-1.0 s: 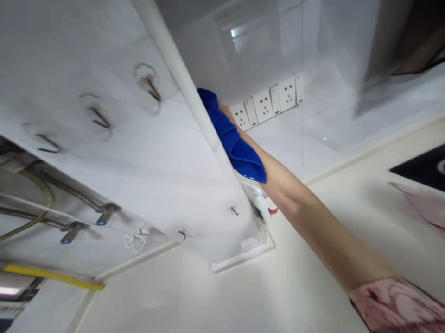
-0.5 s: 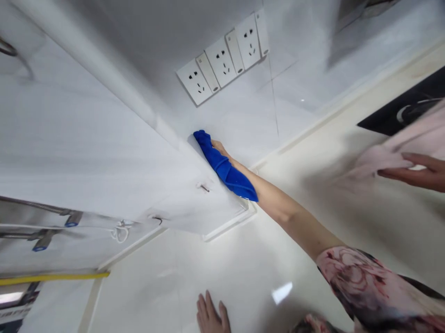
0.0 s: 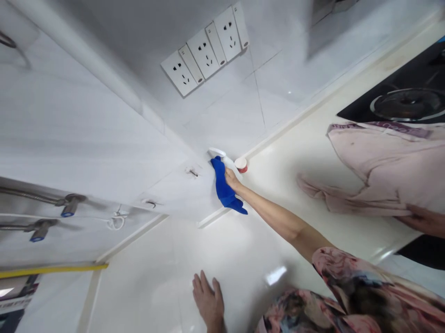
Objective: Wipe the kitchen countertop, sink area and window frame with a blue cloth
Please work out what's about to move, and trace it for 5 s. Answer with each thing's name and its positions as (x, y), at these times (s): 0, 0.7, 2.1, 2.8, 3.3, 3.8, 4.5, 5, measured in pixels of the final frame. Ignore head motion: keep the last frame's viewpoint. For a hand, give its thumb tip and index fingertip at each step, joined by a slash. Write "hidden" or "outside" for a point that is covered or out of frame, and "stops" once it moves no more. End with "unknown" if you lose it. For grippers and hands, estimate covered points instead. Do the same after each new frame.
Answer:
blue cleaning cloth: (225, 188) (236, 207) (235, 219) outside (221, 248) (157, 327) (217, 275) (159, 315)
right hand: (220, 167)/(214, 169) (239, 205)/(234, 193) (229, 227)/(236, 210) outside (223, 262)/(222, 240) outside/(156, 319) (221, 291)/(217, 265) outside/(160, 306)

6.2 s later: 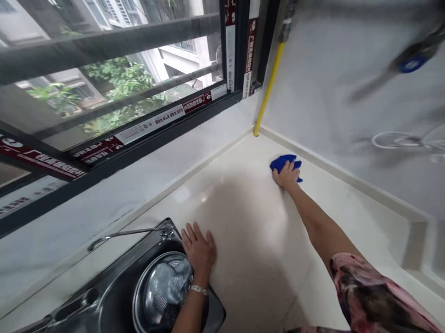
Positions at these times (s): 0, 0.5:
blue cleaning cloth: (285, 166) (209, 180)
right hand: (274, 167)/(289, 161) (202, 194)/(206, 178)

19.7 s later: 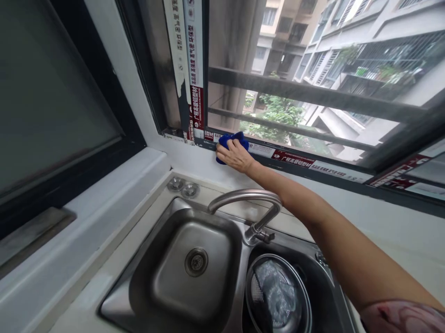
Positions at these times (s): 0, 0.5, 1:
blue cleaning cloth: (232, 145) (273, 159) (387, 281)
right hand: (222, 155)/(216, 156) (266, 172)/(257, 171) (425, 264)/(368, 236)

